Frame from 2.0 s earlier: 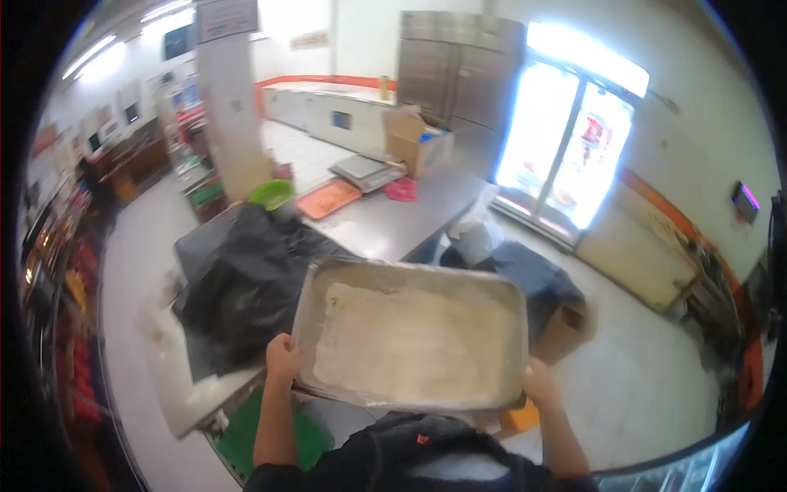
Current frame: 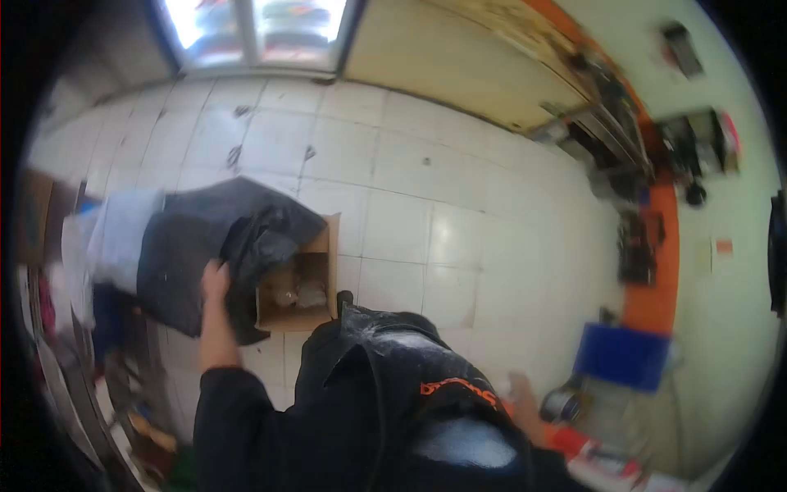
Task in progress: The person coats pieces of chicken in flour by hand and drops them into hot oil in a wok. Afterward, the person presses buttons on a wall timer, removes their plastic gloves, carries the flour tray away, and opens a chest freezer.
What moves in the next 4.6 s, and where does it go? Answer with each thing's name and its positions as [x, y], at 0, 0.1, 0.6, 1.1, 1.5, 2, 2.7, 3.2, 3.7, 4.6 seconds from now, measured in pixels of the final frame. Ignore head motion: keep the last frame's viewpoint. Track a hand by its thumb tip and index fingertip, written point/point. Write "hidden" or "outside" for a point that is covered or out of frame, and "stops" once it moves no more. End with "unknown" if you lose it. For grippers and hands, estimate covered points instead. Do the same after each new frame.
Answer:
crumpled plastic gloves: hidden hidden [508, 119] [288, 27] [150, 29] hidden hidden hidden hidden hidden
left hand: [231, 269]/[224, 267] [286, 244]/[276, 240] [251, 291]/[261, 303] [149, 121]/[159, 128] [119, 99]/[126, 97] unknown
right hand: [508, 371]/[507, 371] [520, 360]/[518, 360] [503, 108]/[500, 110] [333, 15]/[332, 20] [144, 28]/[144, 34] unknown

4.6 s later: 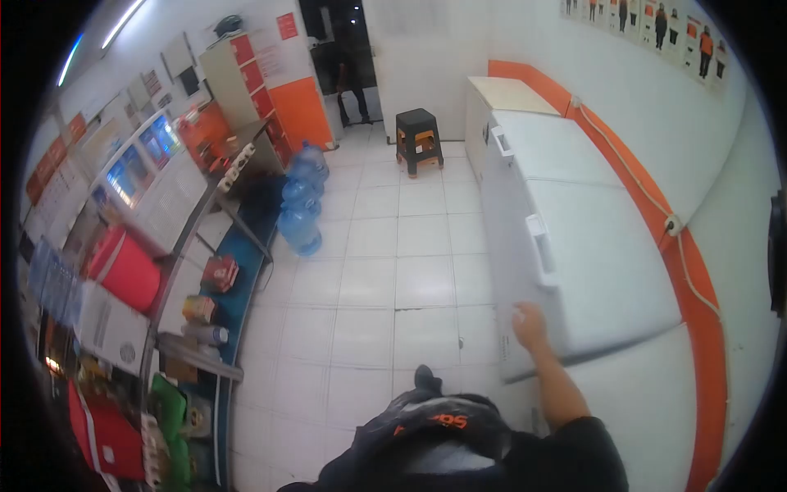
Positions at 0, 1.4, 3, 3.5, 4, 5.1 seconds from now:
crumpled plastic gloves: hidden [379, 136] [414, 139] [384, 159] [397, 171] [397, 172]
white chest freezer lid: [578, 150] [504, 65] [581, 100] [580, 94] [595, 104] [600, 115]
left hand: [321, 462]/[319, 464] [381, 137]/[380, 138] [416, 140]/[416, 141] [388, 161]/[387, 161] [401, 169]/[399, 171] [401, 171]/[397, 173]
right hand: [517, 318]/[518, 308] [524, 102]/[526, 97] [601, 61]/[602, 50] [615, 84]/[620, 68] [636, 88]/[634, 76] [549, 207]/[552, 212]

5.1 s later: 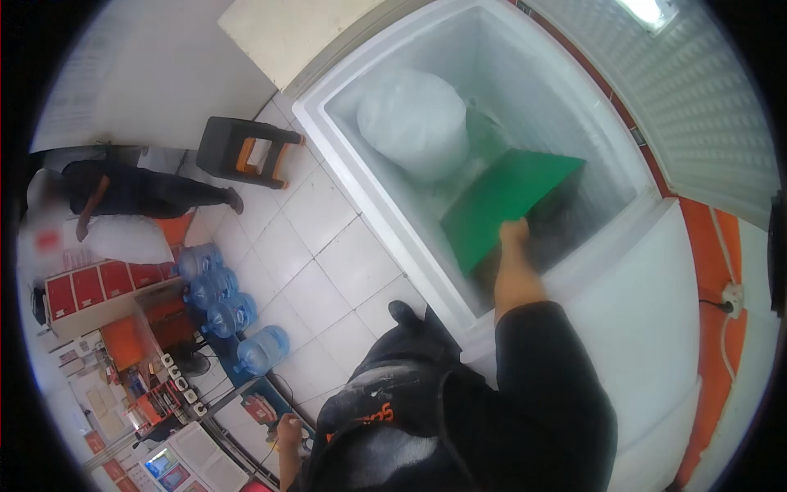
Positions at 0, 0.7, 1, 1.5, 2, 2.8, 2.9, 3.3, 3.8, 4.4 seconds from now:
crumpled plastic gloves: [295, 426] [300, 424] [307, 419] [311, 382] [329, 394] [333, 389] [334, 388] [331, 388] [328, 385] hidden
green plastic board: [504, 200] [499, 191] [499, 192] [520, 222] stops
left hand: [296, 422]/[294, 418] [306, 419]/[303, 415] [313, 415]/[310, 412] [312, 378]/[312, 373] [330, 391]/[330, 385] [335, 386]/[335, 380] [335, 386]/[335, 380] [334, 387]/[334, 381] [332, 386]/[332, 380] [337, 365]/[337, 357]
right hand: [509, 221]/[517, 221] [499, 203]/[505, 204] [500, 205]/[507, 207] [553, 230]/[579, 220] [591, 397]/[608, 398] [585, 396]/[601, 396] stops

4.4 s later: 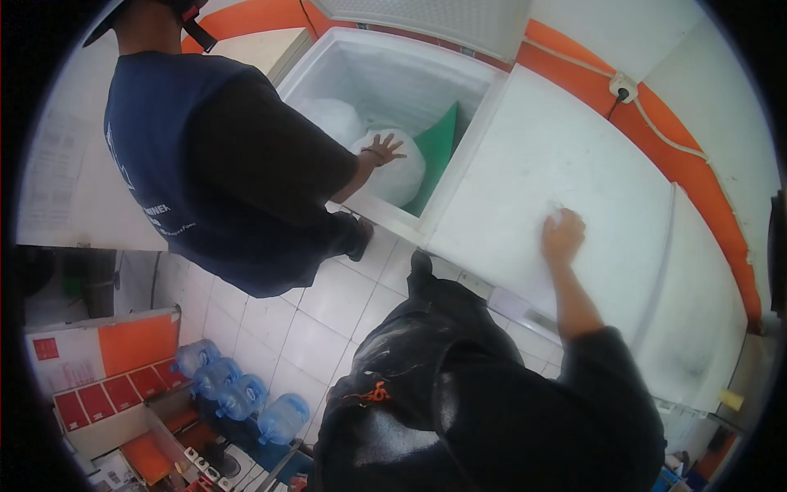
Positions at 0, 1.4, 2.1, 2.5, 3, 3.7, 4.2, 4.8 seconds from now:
crumpled plastic gloves: hidden hidden [305, 344] [294, 371] [368, 467] [490, 467] [559, 473] [563, 466]
white chest freezer lid: [437, 18] [437, 18] [323, 95] [333, 118] [270, 165] hidden hidden hidden
left hand: [339, 358]/[337, 352] [304, 355]/[303, 354] [302, 342]/[300, 339] [292, 373]/[290, 370] [364, 467]/[362, 467] [488, 466]/[488, 466] [557, 473]/[557, 472] [560, 465]/[560, 461]

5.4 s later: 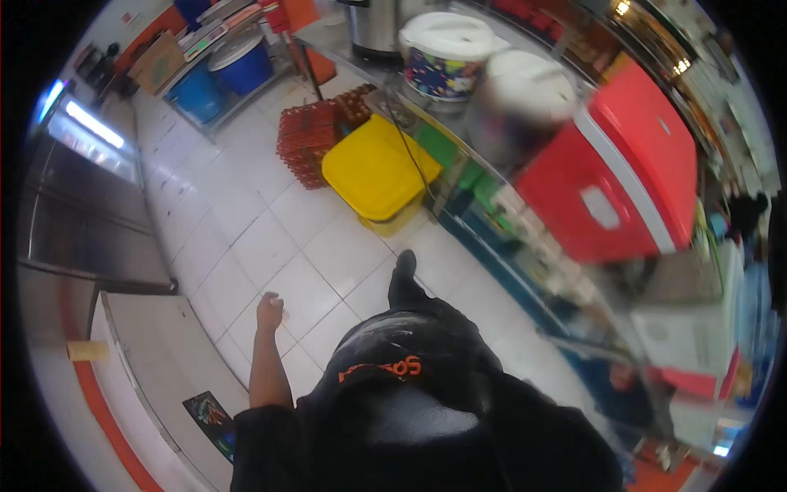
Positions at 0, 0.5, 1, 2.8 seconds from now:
crumpled plastic gloves: [280, 309] [310, 311] [348, 163] hidden
left hand: [279, 302]/[275, 297] [314, 311]/[308, 310] [321, 157]/[321, 179] [138, 239]/[140, 244]
right hand: [511, 386]/[511, 386] [473, 250]/[474, 247] [486, 270]/[489, 271] [123, 131]/[126, 135]

